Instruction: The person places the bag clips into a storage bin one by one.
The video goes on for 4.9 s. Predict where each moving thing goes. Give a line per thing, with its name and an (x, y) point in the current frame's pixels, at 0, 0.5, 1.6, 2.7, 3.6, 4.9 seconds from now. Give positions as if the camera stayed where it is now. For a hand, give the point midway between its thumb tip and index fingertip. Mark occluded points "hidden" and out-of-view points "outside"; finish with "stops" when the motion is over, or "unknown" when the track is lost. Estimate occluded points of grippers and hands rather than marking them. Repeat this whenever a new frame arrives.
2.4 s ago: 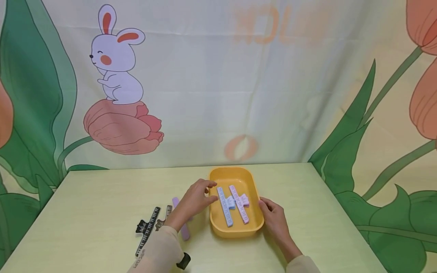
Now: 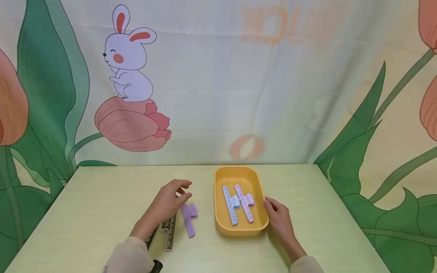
black piano-pattern bag clip with pale back: (150, 237) (150, 237) (150, 237) (150, 237) (150, 237) (152, 228)
left hand: (190, 183) (177, 182) (158, 189) (152, 203) (153, 211) (154, 212)

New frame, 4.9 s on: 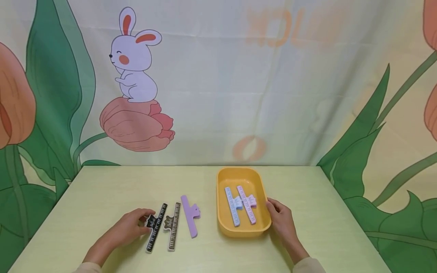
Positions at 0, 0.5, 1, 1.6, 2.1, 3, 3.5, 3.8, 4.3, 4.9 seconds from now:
black piano-pattern bag clip with pale back: (156, 227) (155, 226) (156, 220) (157, 213) (155, 207) (156, 198) (157, 191) (156, 191) (162, 190) (173, 191)
left hand: (157, 212) (157, 210) (160, 205) (161, 199) (160, 193) (161, 184) (161, 179) (162, 178) (166, 177) (176, 178)

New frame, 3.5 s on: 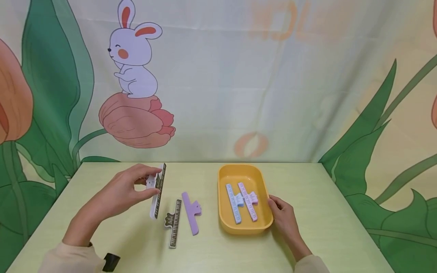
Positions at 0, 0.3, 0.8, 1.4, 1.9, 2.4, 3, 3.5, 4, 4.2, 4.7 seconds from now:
black piano-pattern bag clip with pale back: (158, 190) (157, 189) (163, 188) (175, 189) (186, 189) (199, 189) (210, 189) (220, 190) (224, 192) stops
left hand: (162, 177) (162, 175) (167, 174) (177, 176) (188, 176) (198, 176) (209, 176) (218, 177) (222, 178) (223, 181) (224, 182)

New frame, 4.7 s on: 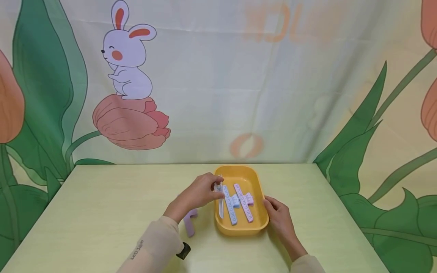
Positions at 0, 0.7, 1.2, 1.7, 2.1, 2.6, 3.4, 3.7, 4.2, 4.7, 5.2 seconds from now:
black piano-pattern bag clip with pale back: (221, 196) (220, 198) (227, 205) stops
left hand: (220, 183) (219, 184) (216, 182) (211, 181) (208, 180) (204, 178) (190, 179) (185, 179) (175, 180) (166, 183) (164, 189)

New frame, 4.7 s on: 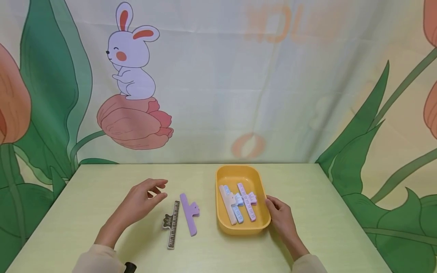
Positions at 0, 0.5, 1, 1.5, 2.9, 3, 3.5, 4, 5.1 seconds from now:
brownish piano-pattern bag clip: (173, 224) (173, 224) (173, 224) (173, 224) (173, 223) (173, 223) (172, 223) (170, 222) (166, 212)
left hand: (169, 182) (167, 188) (167, 197) (168, 204) (170, 211) (170, 211) (171, 210) (170, 209) (167, 199)

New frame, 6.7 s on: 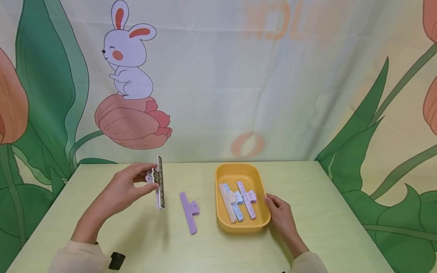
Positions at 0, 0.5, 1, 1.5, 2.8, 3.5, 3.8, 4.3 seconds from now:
brownish piano-pattern bag clip: (159, 182) (158, 177) (158, 176) (162, 177) (190, 181) (205, 184) (211, 186) (219, 187)
left hand: (160, 172) (159, 168) (159, 167) (163, 167) (189, 172) (204, 174) (210, 175) (217, 177)

